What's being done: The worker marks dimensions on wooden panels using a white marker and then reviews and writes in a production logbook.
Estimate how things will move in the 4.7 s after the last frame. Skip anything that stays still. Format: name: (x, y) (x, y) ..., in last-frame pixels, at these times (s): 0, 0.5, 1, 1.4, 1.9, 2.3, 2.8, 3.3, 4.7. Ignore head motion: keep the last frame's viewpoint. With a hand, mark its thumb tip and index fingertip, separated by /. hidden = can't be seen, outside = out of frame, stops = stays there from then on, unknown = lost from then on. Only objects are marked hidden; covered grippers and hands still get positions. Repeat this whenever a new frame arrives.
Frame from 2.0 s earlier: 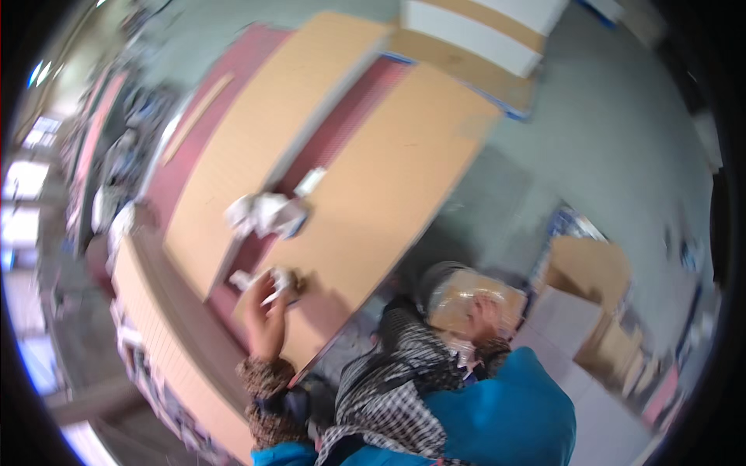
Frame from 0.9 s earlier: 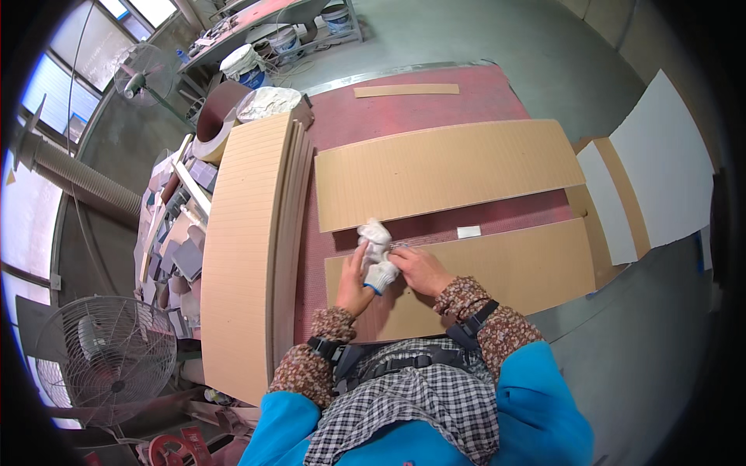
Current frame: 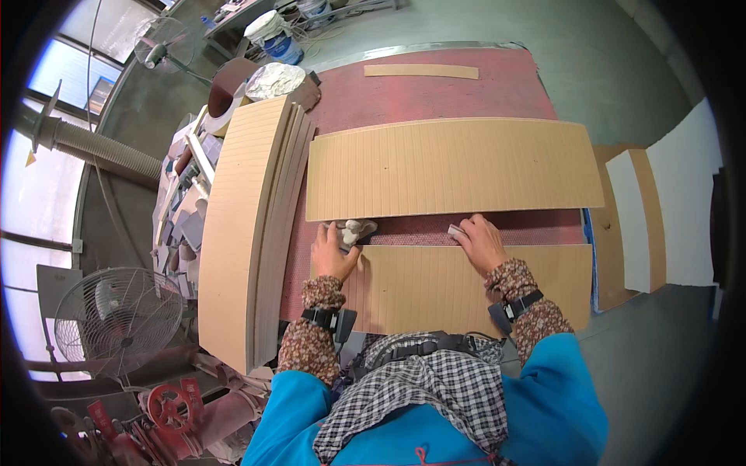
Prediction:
small white marker: (456, 232) (499, 301) (558, 324) (578, 325) (574, 319) (579, 238) (575, 311) (569, 331) (561, 346)
left hand: (353, 250)/(332, 225) (371, 241)/(356, 218) (463, 251)/(456, 224) (497, 236)/(489, 233) stops
right hand: (458, 234)/(465, 230) (495, 307)/(505, 305) (551, 327)/(558, 325) (575, 330)/(578, 331) (570, 325)/(575, 329) (577, 245)/(580, 246) (573, 320)/(576, 322) (565, 337)/(569, 341) (559, 349)/(563, 352)

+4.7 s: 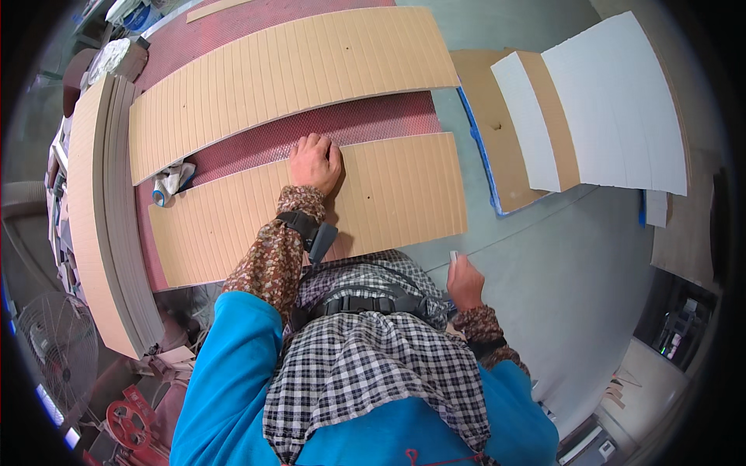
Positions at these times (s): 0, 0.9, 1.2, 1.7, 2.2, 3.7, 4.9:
small white marker: (453, 256) (442, 174) (432, 119) (446, 260) (445, 243) (435, 242) (433, 227)
right hand: (453, 260)/(459, 263) (440, 182)/(448, 185) (433, 127)/(440, 129) (444, 265)/(451, 267) (441, 250)/(449, 253) (431, 251)/(440, 254) (431, 236)/(439, 236)

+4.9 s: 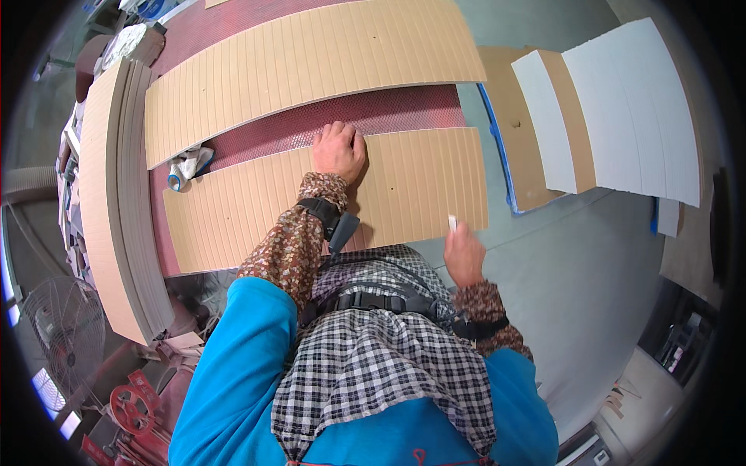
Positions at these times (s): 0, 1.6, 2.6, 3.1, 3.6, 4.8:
small white marker: (452, 223) (443, 210) (433, 193) (424, 126) (433, 265) (416, 129)
right hand: (450, 232)/(457, 232) (443, 219)/(449, 221) (430, 203)/(439, 204) (425, 135)/(433, 138) (432, 267)/(439, 268) (415, 138)/(424, 140)

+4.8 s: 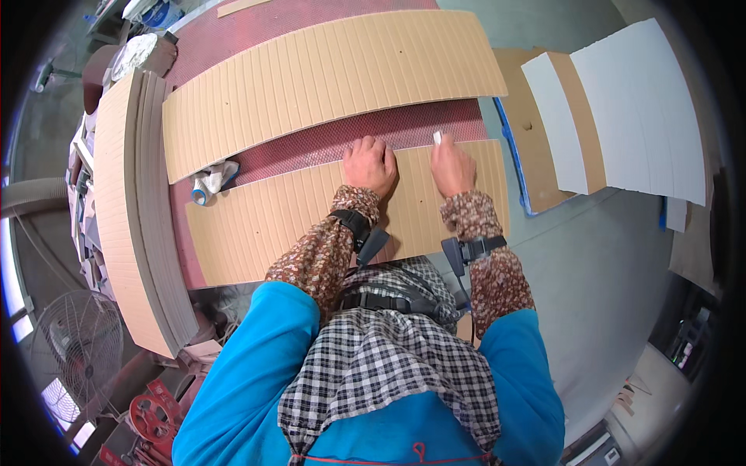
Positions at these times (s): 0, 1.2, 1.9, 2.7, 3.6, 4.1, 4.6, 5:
small white marker: (438, 137) (443, 233) (436, 172) (439, 253) (430, 170) (439, 262) (431, 252) (420, 159)
left hand: (388, 150)/(384, 151) (388, 145)/(382, 148) (387, 145)/(383, 146) (363, 149)/(356, 151) stops
right hand: (438, 146)/(446, 148) (440, 241)/(449, 243) (434, 181)/(444, 185) (434, 260)/(443, 262) (430, 178)/(439, 181) (436, 268)/(443, 273) (428, 259)/(436, 262) (419, 169)/(429, 171)

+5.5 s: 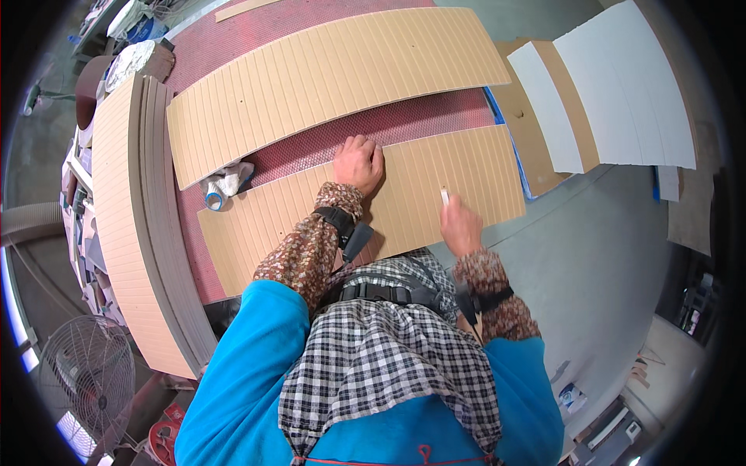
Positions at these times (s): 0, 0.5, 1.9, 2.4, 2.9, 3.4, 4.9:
small white marker: (444, 197) (451, 246) (444, 222) (440, 247) (431, 219) (400, 131) (468, 188)
long grooved wooden panel: (372, 204) (372, 204) (372, 204) (372, 204) (372, 204) (372, 204) (380, 171)
left hand: (377, 147)/(372, 150) (376, 148)/(371, 151) (379, 147)/(375, 149) (379, 147)/(373, 149) (377, 150)/(371, 153) (370, 150)/(367, 153) (308, 173)/(293, 169)
right hand: (445, 207)/(453, 208) (449, 254)/(456, 257) (444, 230)/(452, 231) (439, 254)/(448, 257) (430, 229)/(438, 229) (406, 135)/(409, 146) (462, 198)/(470, 198)

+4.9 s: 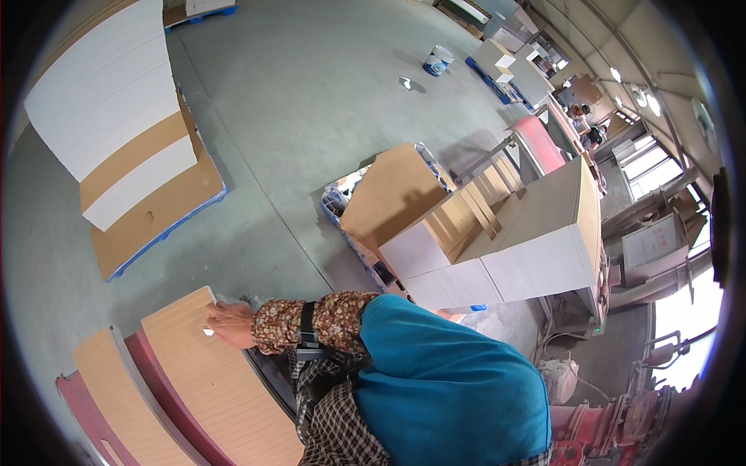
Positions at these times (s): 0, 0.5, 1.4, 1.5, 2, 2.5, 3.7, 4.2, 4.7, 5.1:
small white marker: (209, 332) (200, 325) (193, 299) (190, 297) (190, 258) (204, 276) (243, 323) (250, 328) (198, 352) (167, 364)
long grooved wooden panel: (227, 402) (226, 403) (223, 392) (221, 389) (235, 373) (229, 377) (235, 390) stops
left hand: (252, 455)/(255, 460) (249, 445)/(251, 451) (247, 434)/(248, 442) (248, 438)/(248, 445) outside (248, 460)/outside (206, 426)/(213, 428) (206, 424)/(212, 426) stops
right hand: (219, 336)/(218, 326) (213, 332)/(210, 322) (204, 307)/(203, 297) (200, 303)/(199, 293) (194, 263)/(193, 255) (209, 277)/(208, 268) (250, 324)/(249, 315) (257, 329)/(255, 321) (204, 352)/(202, 342) (172, 365)/(172, 355)

